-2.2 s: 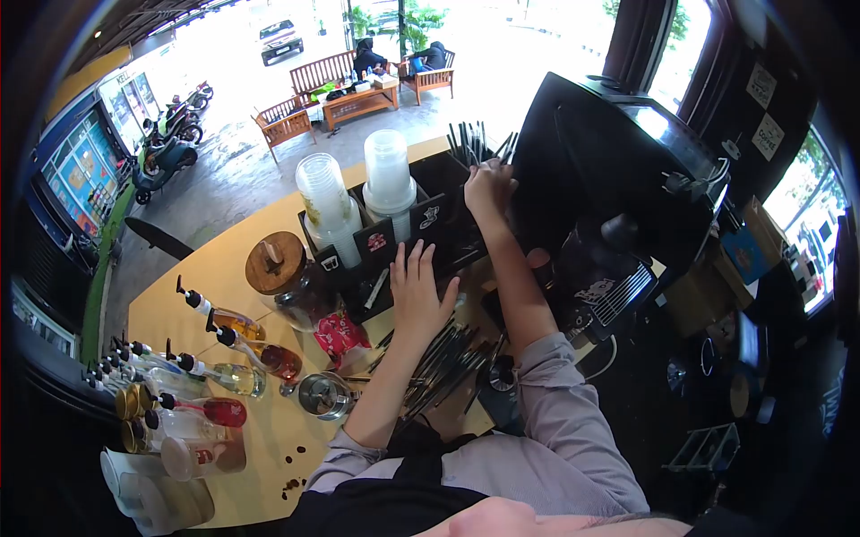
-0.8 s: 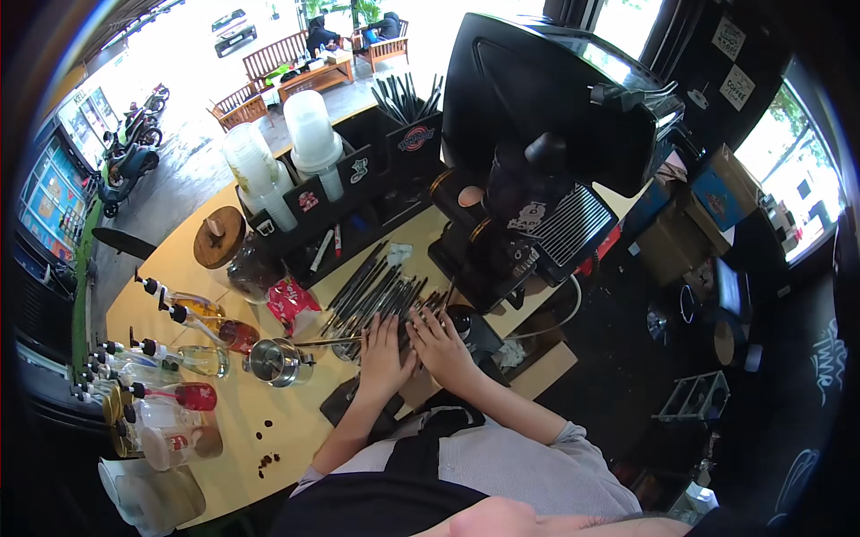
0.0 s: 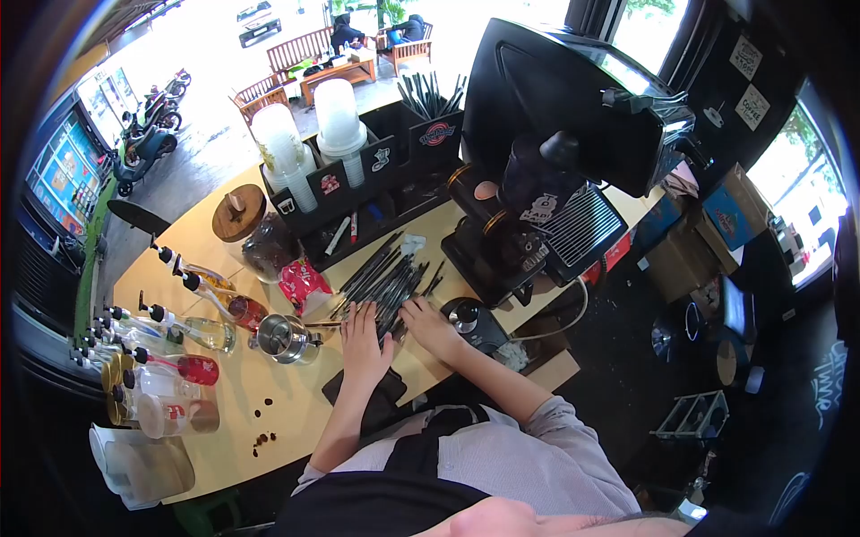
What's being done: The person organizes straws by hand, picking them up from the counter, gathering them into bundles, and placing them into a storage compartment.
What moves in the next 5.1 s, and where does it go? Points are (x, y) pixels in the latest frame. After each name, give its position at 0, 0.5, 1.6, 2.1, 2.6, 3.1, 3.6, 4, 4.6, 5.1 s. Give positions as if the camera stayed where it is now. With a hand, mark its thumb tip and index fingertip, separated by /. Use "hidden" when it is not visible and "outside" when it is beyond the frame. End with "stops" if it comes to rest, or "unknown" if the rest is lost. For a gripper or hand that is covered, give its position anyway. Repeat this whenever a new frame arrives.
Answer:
bundle of wrapped black straws: (396, 302) (393, 321) (423, 329) (410, 329) (419, 324) (402, 289) (405, 276) (393, 223) (455, 100) (446, 99)
left hand: (387, 332)/(372, 301) (359, 312)/(361, 290) (429, 365)/(434, 372) (414, 349)/(423, 354) (422, 344)/(425, 354) (409, 299)/(410, 315) (417, 290)/(410, 307) (410, 247)/(398, 264) (398, 200)/(374, 166) (404, 210)/(383, 175)
right hand: (412, 322)/(404, 309) (410, 309)/(399, 298) (433, 248)/(412, 265) (428, 251)/(404, 256) (426, 249)/(429, 270) (408, 275)/(401, 275) (404, 268)/(399, 272) (386, 233)/(384, 232) (441, 94)/(440, 92) (428, 101)/(435, 107)

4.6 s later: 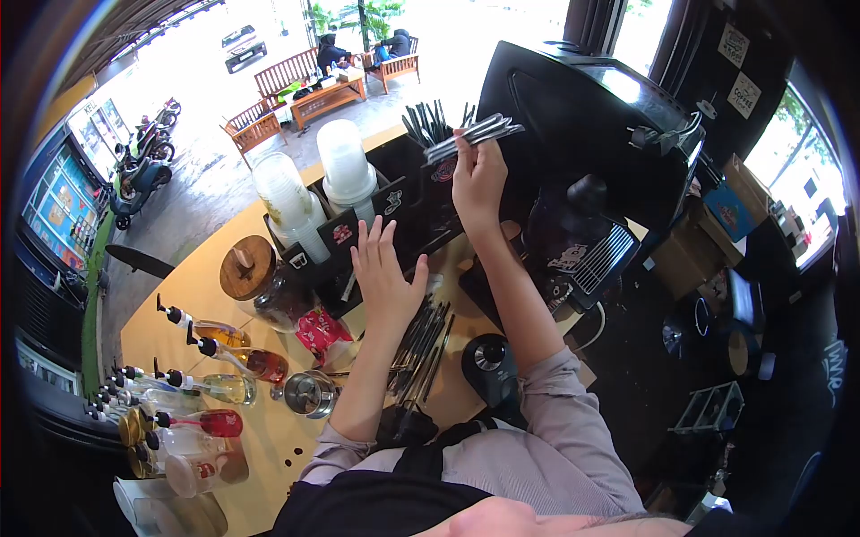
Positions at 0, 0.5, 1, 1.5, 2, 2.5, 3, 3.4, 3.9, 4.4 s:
bundle of wrapped black straws: hidden hidden hidden hidden hidden (423, 334) (419, 336) (436, 295) (435, 313) (413, 333)
left hand: (420, 254)/(392, 219) (426, 262)/(401, 227) (417, 277)/(390, 241) (399, 330)/(385, 294) (431, 383)/(405, 348) (421, 377)/(396, 349) (399, 398)/(369, 358) (386, 349)/(408, 332) (410, 350)/(423, 334) (427, 333)/(449, 325)
right hand: (458, 136)/(457, 133) (438, 137)/(445, 142) (425, 158)/(448, 132) (418, 317)/(407, 289) (435, 375)/(423, 362) (433, 366)/(422, 353) (444, 330)/(432, 316) (440, 311)/(436, 309) (438, 328)/(431, 330) (441, 361)/(437, 375)

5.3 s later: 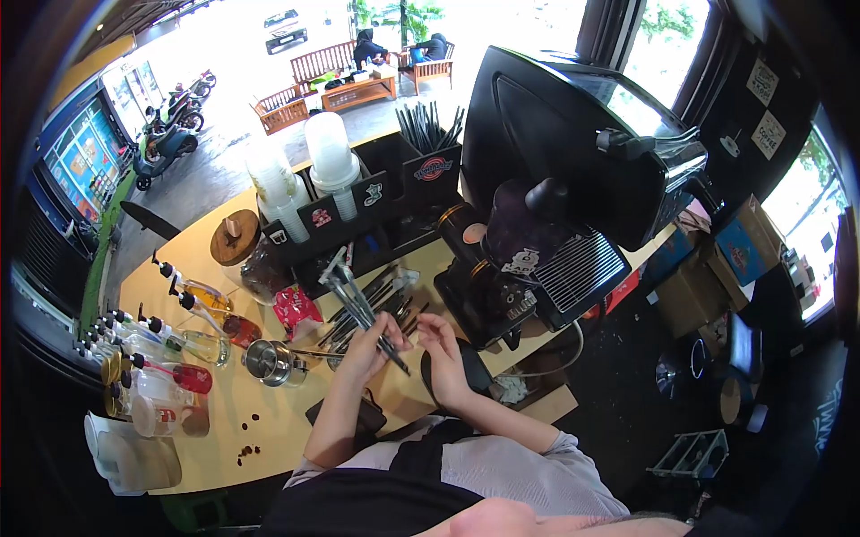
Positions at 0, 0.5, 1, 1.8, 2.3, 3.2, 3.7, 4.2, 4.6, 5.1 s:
bundle of wrapped black straws: (365, 315) (395, 353) (398, 322) (393, 201) (441, 131) hidden hidden hidden hidden hidden
bundle of wrapped black straws: hidden hidden hidden hidden hidden hidden hidden hidden (384, 334) (362, 328)
left hand: (381, 308)/(388, 326) (414, 361)/(426, 370) (410, 334)/(422, 339) (394, 227)/(386, 215) (377, 240)/(357, 209) (375, 264)/(353, 228) (358, 348)/(347, 311) (349, 369)/(334, 329) (350, 371)/(341, 333) (348, 359)/(315, 330)
right hand: (426, 330)/(424, 317) (395, 290)/(375, 280) (385, 303)/(375, 303) (380, 201)/(387, 203) (429, 129)/(433, 135) (369, 214)/(375, 177) (369, 350)/(362, 336) (391, 325)/(390, 320) (384, 347)/(375, 339) (388, 334)/(383, 325)

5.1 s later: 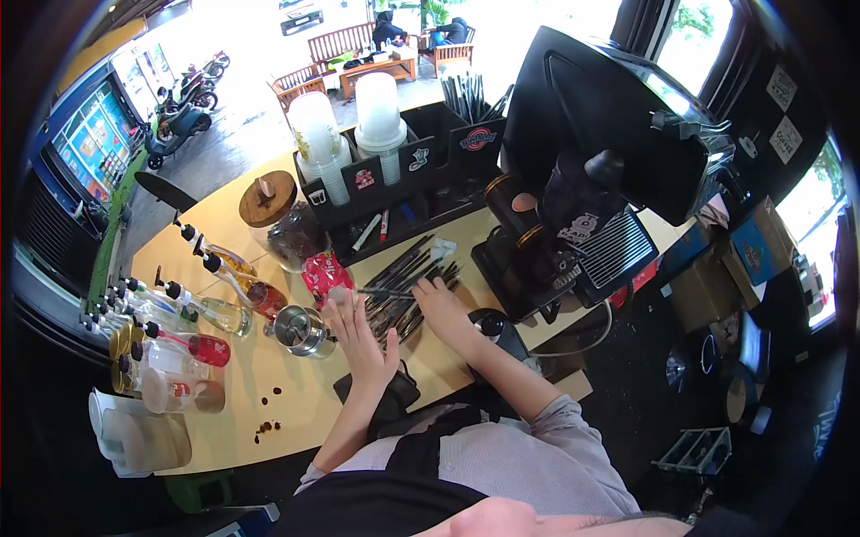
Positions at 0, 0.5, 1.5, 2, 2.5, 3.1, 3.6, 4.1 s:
bundle of wrapped black straws: (400, 295) (435, 263) (432, 294) (425, 298) (424, 323) (423, 372) (416, 351) (417, 339)
left hand: (391, 325)/(358, 293) (432, 326)/(429, 305) (433, 331)/(449, 335) (427, 334)/(448, 337) (431, 345)/(440, 350) (431, 388)/(438, 390) (425, 363)/(436, 362) (432, 347)/(435, 365)
right hand: (428, 303)/(422, 293) (429, 272)/(423, 276) (429, 314)/(419, 320) (420, 307)/(411, 309) (439, 270)/(427, 263) (412, 304)/(402, 312) (418, 309)/(405, 284) (406, 322)/(390, 327)

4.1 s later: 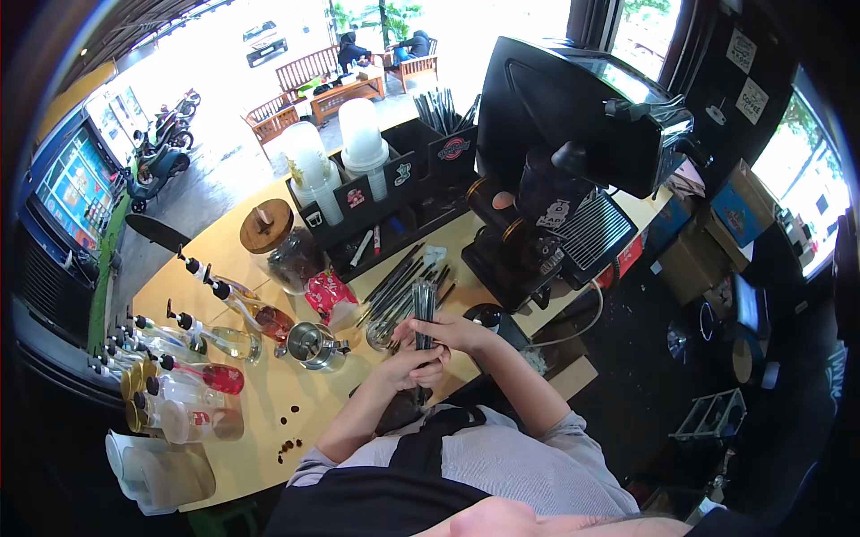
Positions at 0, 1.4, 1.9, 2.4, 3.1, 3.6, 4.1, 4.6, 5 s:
bundle of wrapped black straws: (423, 336) (446, 132) (453, 108) (446, 113) hidden hidden hidden hidden hidden
left hand: (437, 341)/(443, 358) (428, 193)/(404, 167) (433, 214)/(409, 180) (429, 230)/(408, 198) (432, 242)/(412, 208) (421, 312)/(398, 275) (417, 348)/(388, 307) (426, 342)/(395, 307) (402, 326)/(378, 294)
right hand: (412, 320)/(397, 328) (439, 123)/(445, 131) (447, 103)/(453, 111) (429, 124)/(442, 115) (425, 142)/(422, 108) (420, 294)/(409, 268) (423, 335)/(411, 317) (425, 322)/(423, 314) (425, 310)/(423, 303)

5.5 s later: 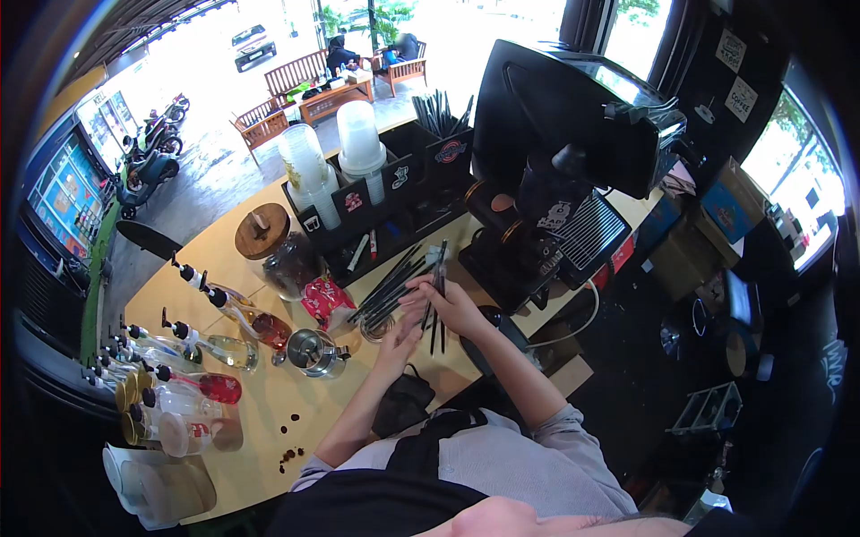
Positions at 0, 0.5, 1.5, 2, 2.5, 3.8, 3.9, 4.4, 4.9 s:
bundle of wrapped black straws: (438, 298) (444, 349) (431, 346) (399, 337) (395, 339) (383, 330) (390, 331) (412, 330) (431, 327)
single wrapped black straw: hidden hidden (438, 310) (433, 315) (431, 307) (434, 284) (436, 311) (426, 320) hidden
left hand: (417, 326)/(416, 312) (447, 361)/(453, 374) (438, 346)/(450, 355) (409, 330)/(422, 333) (405, 330)/(418, 329) (395, 319)/(409, 317) (398, 318)/(411, 317) (419, 325)/(437, 329) (440, 336)/(443, 346)
right hand: (422, 283)/(411, 283) (445, 273)/(428, 268) (424, 319)/(417, 320) (428, 324)/(422, 318) (427, 308)/(426, 300) (433, 287)/(437, 280) (426, 300)/(429, 290) (427, 330)/(429, 319) (424, 309)/(410, 293)

